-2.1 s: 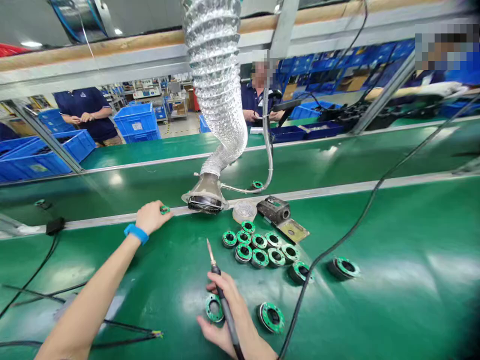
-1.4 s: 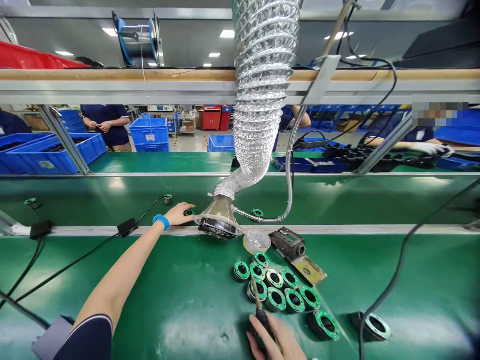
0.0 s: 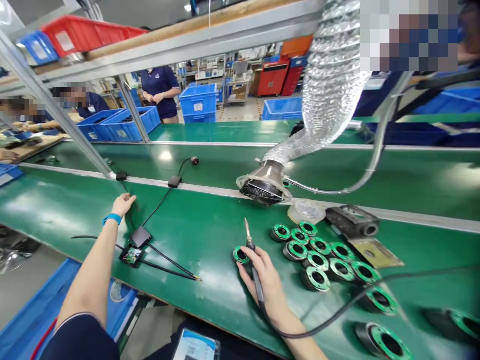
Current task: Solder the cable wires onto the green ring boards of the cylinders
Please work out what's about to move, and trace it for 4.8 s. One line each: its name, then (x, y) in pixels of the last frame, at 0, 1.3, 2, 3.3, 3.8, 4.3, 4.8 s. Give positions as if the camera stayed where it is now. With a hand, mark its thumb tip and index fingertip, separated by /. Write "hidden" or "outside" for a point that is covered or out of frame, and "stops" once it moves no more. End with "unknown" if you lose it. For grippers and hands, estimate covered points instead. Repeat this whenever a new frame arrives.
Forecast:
soldering iron: (254, 265) (261, 267) (306, 311) (317, 305) (321, 306) (318, 305) (316, 300)
cylinder with green ring board: (241, 255) (275, 258) (278, 256) (283, 257) (288, 259) (283, 259) (282, 259)
dark gray box with cables: (140, 237) (181, 237) (185, 236) (190, 237) (193, 236) stops
left hand: (138, 196)/(133, 195) (247, 255)/(242, 260) (250, 258)/(246, 264) (250, 258)/(247, 264) (251, 258)/(247, 265) stops
right hand: (246, 264)/(243, 249) (240, 266)/(249, 245) (291, 291)/(276, 289) (300, 279)/(282, 281) (309, 283)/(288, 283) (298, 279)/(279, 281) (300, 277)/(281, 279)

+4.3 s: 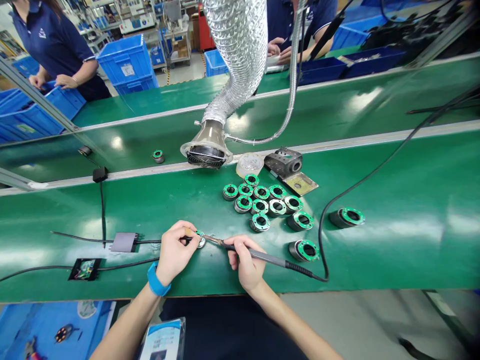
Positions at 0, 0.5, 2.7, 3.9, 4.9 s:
soldering iron: (253, 253) (253, 248) hidden (208, 223) (217, 243)
cylinder with green ring board: (199, 239) (199, 239) (115, 165) (31, 168) (31, 168)
dark gray box with cables: (124, 242) (125, 242) (105, 193) (55, 188) (55, 188)
open black circuit box with cables: (85, 269) (85, 269) (85, 269) (108, 266) (111, 270)
left hand: (199, 236)/(200, 242) (198, 235)/(198, 244) (133, 174)/(131, 168) (179, 227)/(180, 224) (196, 243)/(194, 245)

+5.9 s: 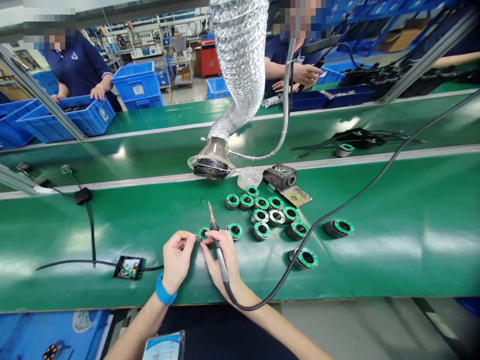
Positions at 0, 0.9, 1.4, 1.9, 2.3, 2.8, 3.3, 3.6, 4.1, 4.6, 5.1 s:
soldering iron: (218, 248) (220, 248) (256, 273) (253, 269) (254, 268) (258, 264) (255, 261) (256, 261) (259, 262) (260, 262) (254, 263)
cylinder with green ring board: (203, 235) (202, 245) stops
open black circuit box with cables: (129, 267) (125, 263) (130, 263) (131, 262) (131, 261) (133, 261) stops
left hand: (195, 235)/(194, 239) (199, 241)/(199, 246) (202, 243)/(203, 249) (203, 243)/(204, 249) (203, 244)/(204, 249) (204, 244)/(205, 249) (205, 242)/(206, 248) (206, 242)/(206, 248) (205, 242)/(205, 248) (204, 242)/(205, 249) (203, 246)/(206, 254)
right hand: (205, 244)/(205, 234) (207, 251)/(203, 235) (243, 262)/(233, 265) (239, 257)/(230, 261) (241, 256)/(231, 259) (247, 252)/(236, 256) (243, 249)/(232, 252) (242, 249)/(232, 252) (247, 250)/(237, 252) (248, 251)/(237, 253) (239, 254)/(230, 255)

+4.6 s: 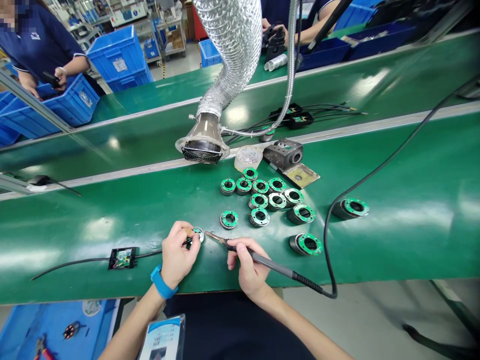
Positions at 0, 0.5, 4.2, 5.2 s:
soldering iron: (251, 255) (245, 256) (230, 210) (226, 236)
cylinder with green ring board: (197, 235) (194, 238) (61, 141) (61, 141)
open black circuit box with cables: (122, 258) (120, 258) (42, 174) (42, 174)
bunch of black circuit boxes with cables: (295, 116) (295, 116) (178, 129) (122, 226)
left hand: (195, 235)/(195, 241) (194, 239)/(196, 246) (149, 141)/(150, 143) (56, 280)/(62, 276)
right hand: (239, 243)/(228, 246) (230, 247)/(221, 249) (227, 214)/(219, 207) (220, 236)/(214, 229)

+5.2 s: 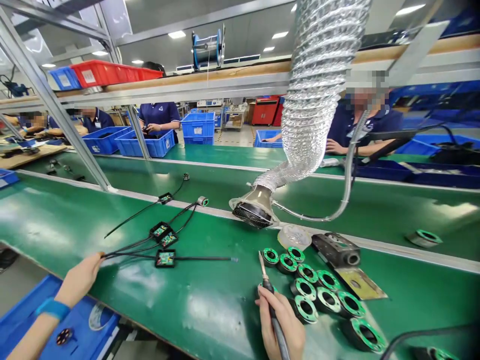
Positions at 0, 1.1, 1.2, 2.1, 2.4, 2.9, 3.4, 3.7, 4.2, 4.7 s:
soldering iron: (271, 303) hidden hidden (307, 317) (283, 289) (272, 274) (237, 279) (239, 278) (243, 281) (237, 280)
cylinder with green ring board: (203, 201) (191, 194) (190, 191) (250, 282) (265, 302) (274, 309) stops
cylinder with green ring board: (270, 257) (270, 257) (270, 257) (270, 257) (270, 255) (250, 263) (230, 270) (233, 269) (229, 269) (224, 272)
bunch of black circuit boxes with cables: (164, 241) (141, 227) (141, 227) (141, 227) (141, 227) (141, 235) (148, 253) (153, 247) (157, 248) (157, 247)
left hand: (104, 261)/(106, 259) (178, 188)/(177, 184) (188, 191)/(186, 187) (260, 295)/(249, 277) (269, 313)/(260, 289) (188, 220)/(187, 221) (208, 261)/(209, 264) (220, 259)/(223, 261) (225, 264)/(221, 269) (224, 265)/(218, 266)

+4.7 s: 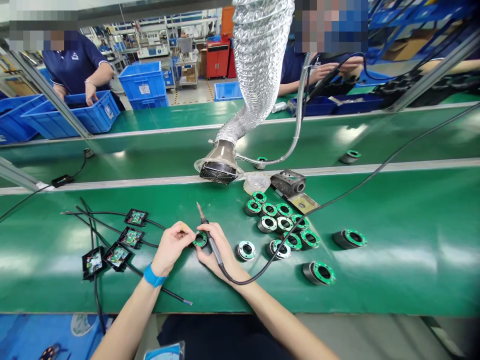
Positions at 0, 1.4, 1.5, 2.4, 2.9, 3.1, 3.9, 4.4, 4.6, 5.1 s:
soldering iron: (212, 243) (225, 247) (232, 251) (240, 268) (242, 264) (242, 265) (240, 263) (244, 263) (244, 262) (239, 260)
right hand: (199, 246)/(198, 229) (210, 238)/(210, 229) (220, 243)/(216, 233) (225, 254)/(218, 252) (229, 253)/(221, 251) (228, 253)/(220, 250) (226, 250)/(218, 248) (230, 249)/(222, 246) (229, 248)/(220, 245) (222, 246)/(215, 244)

